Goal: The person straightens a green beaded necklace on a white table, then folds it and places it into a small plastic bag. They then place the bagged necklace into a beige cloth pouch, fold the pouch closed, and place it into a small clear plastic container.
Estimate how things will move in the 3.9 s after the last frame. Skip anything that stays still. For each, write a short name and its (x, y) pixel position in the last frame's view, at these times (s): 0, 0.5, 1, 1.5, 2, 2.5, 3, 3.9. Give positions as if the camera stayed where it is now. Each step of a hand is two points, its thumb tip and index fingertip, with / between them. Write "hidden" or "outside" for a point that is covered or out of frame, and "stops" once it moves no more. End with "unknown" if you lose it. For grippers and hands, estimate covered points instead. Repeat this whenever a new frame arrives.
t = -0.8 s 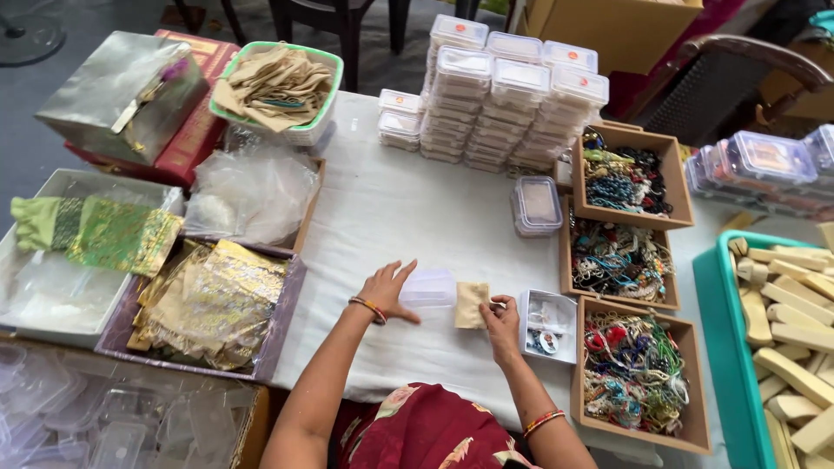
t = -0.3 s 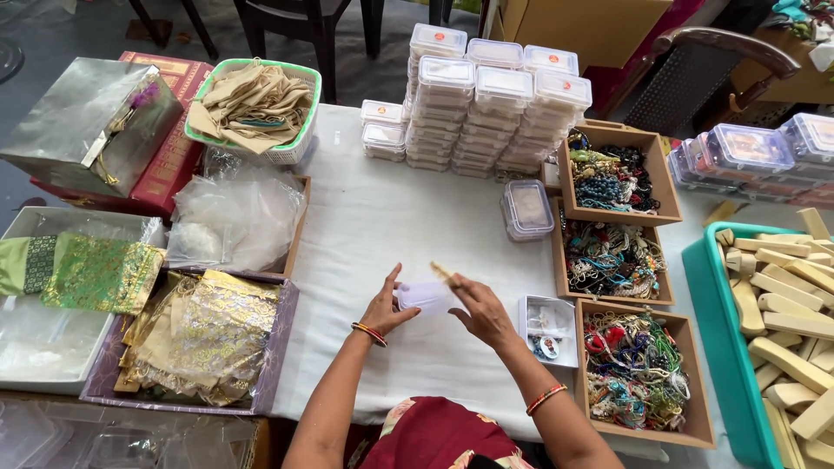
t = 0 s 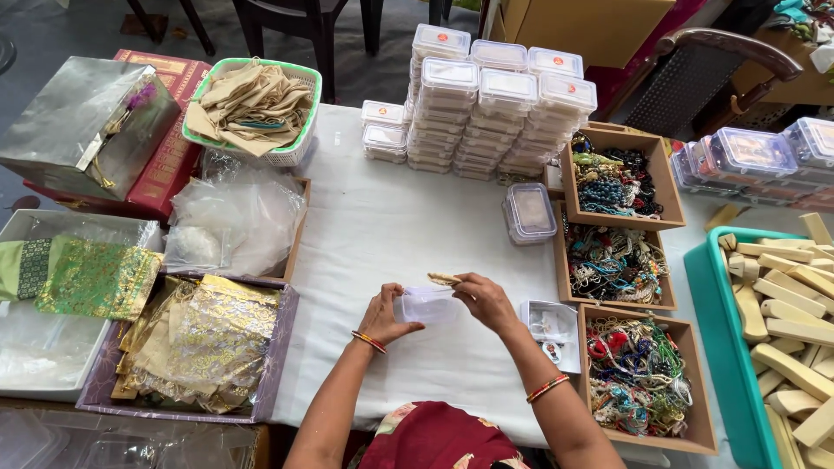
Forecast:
folded beige cloth pouch: (443, 279) (431, 292) (425, 308) (425, 308) hidden hidden hidden hidden
small clear plastic container: (426, 305) (426, 311) (425, 311) (425, 310) (426, 307) (423, 309) (406, 269) (361, 117)
left hand: (424, 327)/(400, 286) (419, 337)/(404, 274) (426, 333)/(412, 278) (417, 316)/(400, 276) (418, 328)/(410, 302) (411, 330)/(416, 298) (398, 289)/(395, 260) (354, 130)/(342, 111)
right hand: (453, 294)/(455, 288) (443, 287)/(443, 268) (433, 327)/(427, 321) (428, 333)/(424, 310) (439, 332)/(440, 308) (440, 331)/(442, 313) (451, 297)/(460, 277) (450, 313)/(460, 296)

